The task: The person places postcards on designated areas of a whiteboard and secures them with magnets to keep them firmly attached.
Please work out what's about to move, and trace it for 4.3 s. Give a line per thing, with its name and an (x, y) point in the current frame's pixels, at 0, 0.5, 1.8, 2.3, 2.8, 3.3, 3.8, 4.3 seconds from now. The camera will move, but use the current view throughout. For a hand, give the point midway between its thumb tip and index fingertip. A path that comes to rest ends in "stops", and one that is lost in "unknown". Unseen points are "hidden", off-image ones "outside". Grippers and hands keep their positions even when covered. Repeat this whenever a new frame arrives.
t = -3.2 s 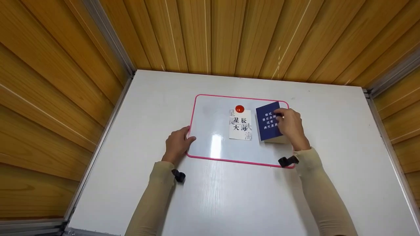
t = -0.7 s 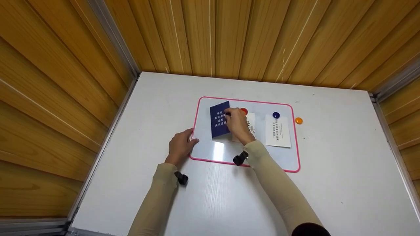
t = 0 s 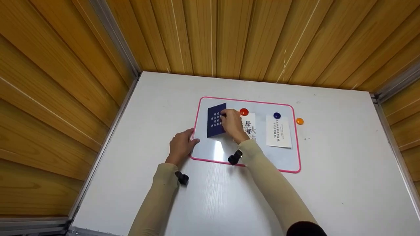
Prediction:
right hand: (225, 116) (223, 122) (223, 126) (223, 127) (223, 127) (223, 125) (222, 120) (225, 115)

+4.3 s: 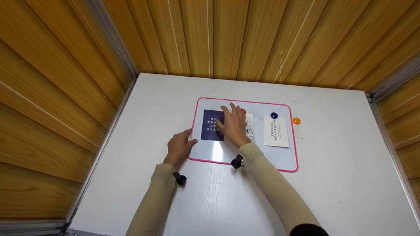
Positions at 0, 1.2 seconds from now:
right hand: (222, 116) (249, 110)

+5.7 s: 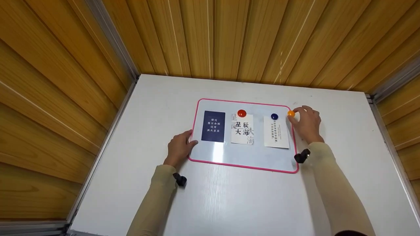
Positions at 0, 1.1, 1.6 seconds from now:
orange round magnet: (291, 114) (273, 108) (259, 106)
right hand: (295, 116) (276, 111) (262, 109)

